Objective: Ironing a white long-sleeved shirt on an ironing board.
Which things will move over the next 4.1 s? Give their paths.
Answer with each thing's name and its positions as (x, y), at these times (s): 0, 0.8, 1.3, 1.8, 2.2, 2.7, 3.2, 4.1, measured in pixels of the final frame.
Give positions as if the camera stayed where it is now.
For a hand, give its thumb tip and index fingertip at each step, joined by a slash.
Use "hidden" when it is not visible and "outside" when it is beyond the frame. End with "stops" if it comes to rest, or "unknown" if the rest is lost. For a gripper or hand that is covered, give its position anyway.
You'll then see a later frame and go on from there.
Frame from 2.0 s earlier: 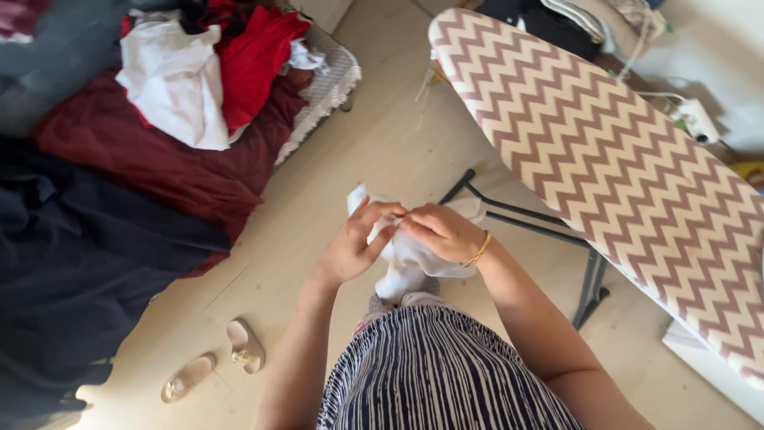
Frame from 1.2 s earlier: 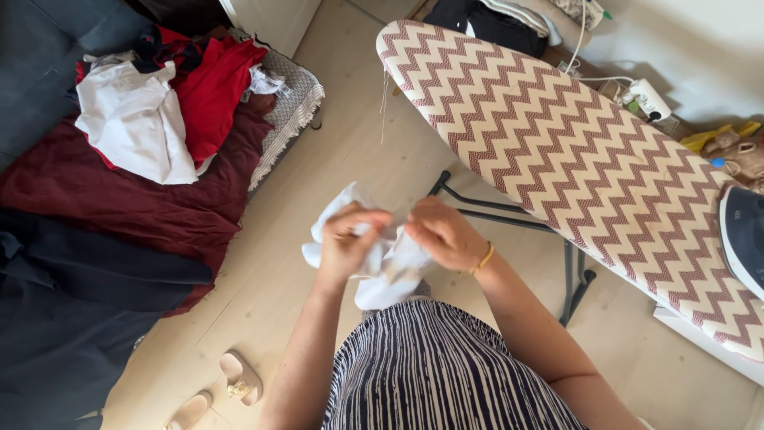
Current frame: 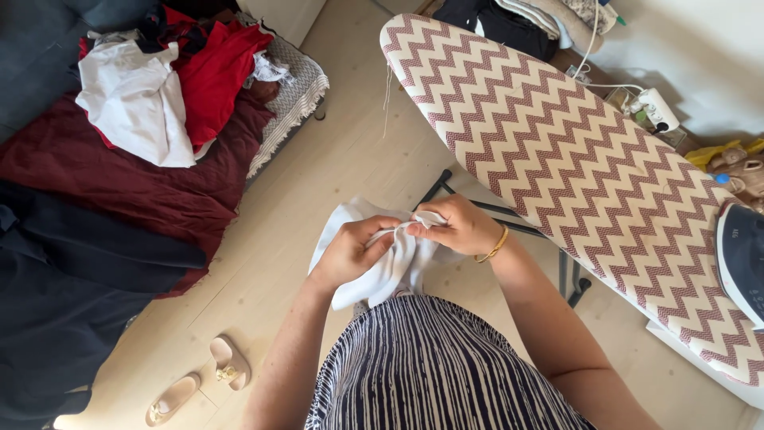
white long-sleeved shirt: (392, 260) (384, 256) (392, 236) (417, 242) (425, 237) (409, 249) (395, 260) (397, 263)
left hand: (392, 242)/(399, 227) (380, 235)/(374, 218) (365, 215)/(361, 210) (398, 235)/(402, 221) (404, 241)/(405, 224) (393, 229)/(390, 221) (388, 229)/(391, 217) (384, 222)/(383, 212)
right hand: (409, 235)/(417, 228) (418, 212)/(420, 216) (430, 193)/(434, 200) (428, 193)/(428, 197) (439, 182)/(439, 186) (434, 199)/(436, 201) (403, 236)/(397, 220) (397, 231)/(399, 224)

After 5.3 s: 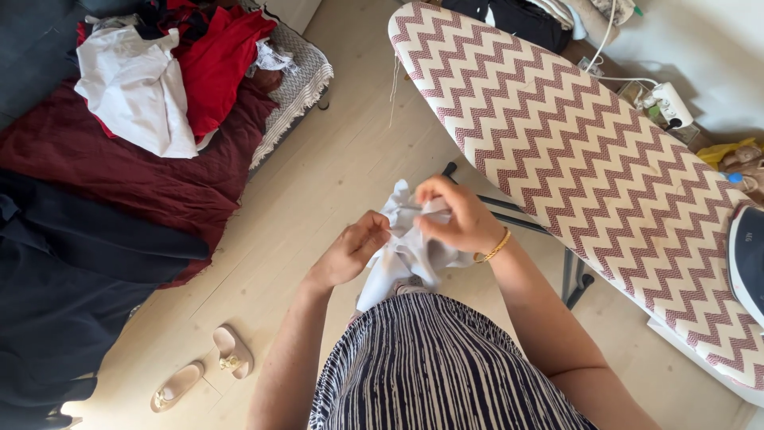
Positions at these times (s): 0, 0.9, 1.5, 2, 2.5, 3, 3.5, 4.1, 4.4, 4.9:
white long-sleeved shirt: (406, 247) (393, 259) (398, 260) (406, 237) (404, 262) (401, 265) (392, 249) (416, 224) (451, 213) (363, 244)
left hand: (387, 239)/(390, 233) (386, 230)/(388, 221) (375, 246)/(384, 232) (370, 222)/(378, 216) (383, 249)/(396, 235) (393, 242)/(398, 220) (352, 211)/(351, 208) (377, 232)/(367, 235) (336, 236)/(329, 241) (367, 207)/(369, 196)
right hand: (417, 220)/(422, 200) (405, 229)/(415, 233) (410, 250)/(414, 218) (424, 199)/(422, 193) (406, 251)/(408, 229) (395, 247)/(404, 240) (415, 224)/(421, 211) (498, 162)/(493, 167) (666, 135)/(650, 137) (365, 222)/(368, 190)

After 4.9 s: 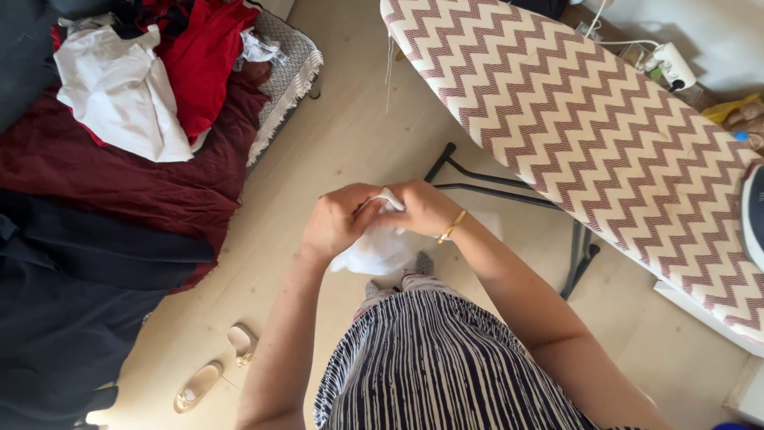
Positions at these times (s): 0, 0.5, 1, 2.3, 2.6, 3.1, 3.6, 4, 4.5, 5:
white long-sleeved shirt: (377, 244) (392, 185) (382, 106) (406, 64) (418, 76) (471, 100) (487, 82) (479, 81) (480, 99) (490, 90)
left hand: (379, 206)/(380, 195) (351, 181)/(348, 181) (397, 69)/(393, 65) outside (376, 19)/(377, 32) (421, 71)/(419, 68) (435, 62)/(426, 63) (441, 34)/(459, 23) (455, 67)/(480, 61) (484, 100)/(510, 94)
right hand: (377, 221)/(378, 188) (418, 145)/(414, 145) (401, 104)/(404, 96) (426, 128)/(421, 139) (468, 94)/(459, 103) (583, 111)/(600, 117) (462, 80)/(470, 68) (510, 98)/(536, 105) (526, 111)/(520, 126) (528, 81)/(543, 84)

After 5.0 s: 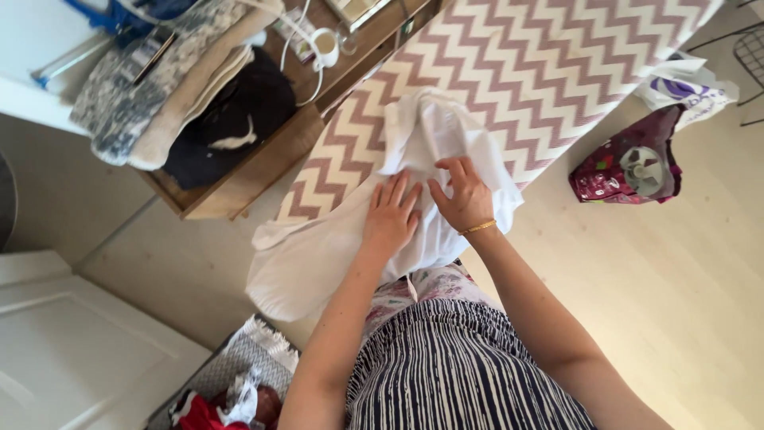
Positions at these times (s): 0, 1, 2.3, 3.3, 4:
white long-sleeved shirt: (406, 203) (410, 218) stops
dark blue steam iron: outside outside (483, 164) (342, 321) (336, 333)
left hand: (418, 214)/(418, 184) (654, 19)/outside (425, 225)/(422, 219) (303, 344)/(283, 349) (271, 367)/(261, 362)
right hand: (433, 180)/(442, 164) outside (443, 122)/(428, 102) (336, 295)/(342, 259) (341, 331)/(339, 292)

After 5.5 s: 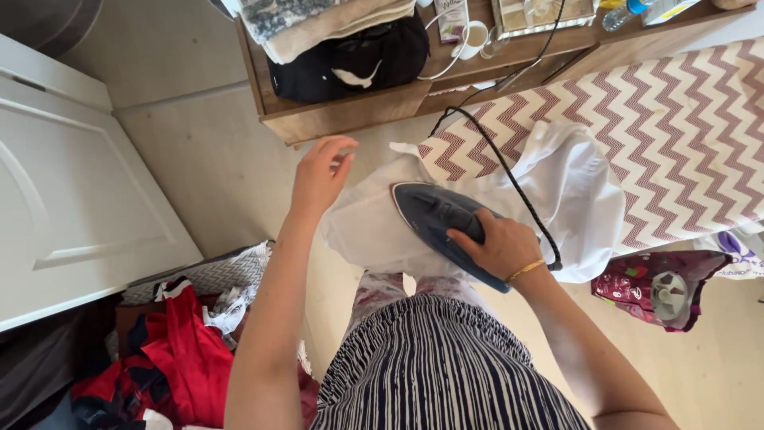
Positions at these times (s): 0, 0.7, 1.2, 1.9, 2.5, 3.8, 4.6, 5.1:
white long-sleeved shirt: (495, 203) (495, 203) (495, 203) (455, 233) (409, 274) (471, 156) (492, 171) (503, 172)
dark blue steam iron: (456, 229) (454, 212) (673, 156) (698, 172) stops
left hand: (352, 156)/(355, 144) (349, 166)/(349, 158) (514, 176)/(515, 168) (476, 209)/(478, 207) (401, 316)/(389, 301) (403, 288)/(400, 273) (485, 276)/(454, 259) (479, 268)/(463, 255)
right hand: (450, 235)/(476, 226) (461, 248)/(483, 216) (677, 144)/(701, 153) (525, 256)/(513, 239) (395, 233)/(363, 205) (593, 130)/(597, 119) (538, 190)/(530, 179) (507, 211)/(493, 196)

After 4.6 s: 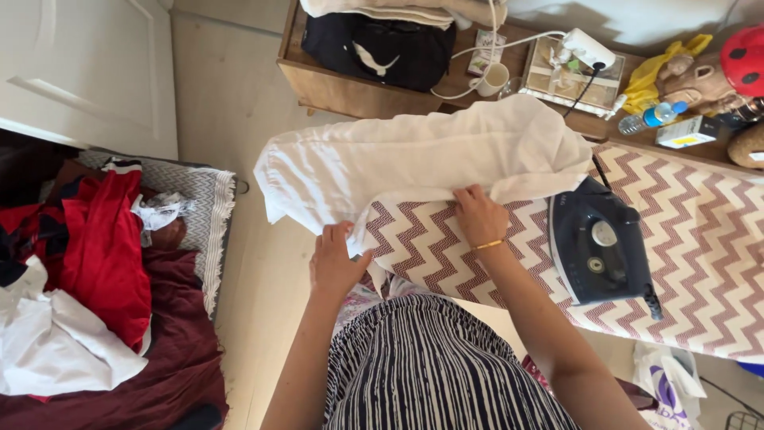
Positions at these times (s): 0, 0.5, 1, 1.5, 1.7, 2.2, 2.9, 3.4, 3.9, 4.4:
dark blue steam iron: (599, 242) (599, 242) (599, 242) (599, 242) (599, 242) (599, 242) (589, 227) (631, 251) (397, 137) (354, 156)
left hand: (371, 255)/(350, 227) (372, 248)/(365, 232) (367, 189)/(352, 162) (314, 214)/(282, 191) (293, 219)/(265, 201) (301, 193)/(282, 168) (513, 213)/(525, 183) (480, 197)/(483, 168) (299, 217)/(287, 197) (272, 221)/(253, 202)
right hand: (460, 205)/(457, 192) (417, 205)/(409, 185) (366, 177)/(366, 145) (333, 202)/(329, 163) (303, 215)/(295, 172) (327, 226)/(322, 197) (603, 220)/(630, 225) (647, 257)/(687, 239) (407, 150)/(421, 112) (354, 159)/(372, 134)

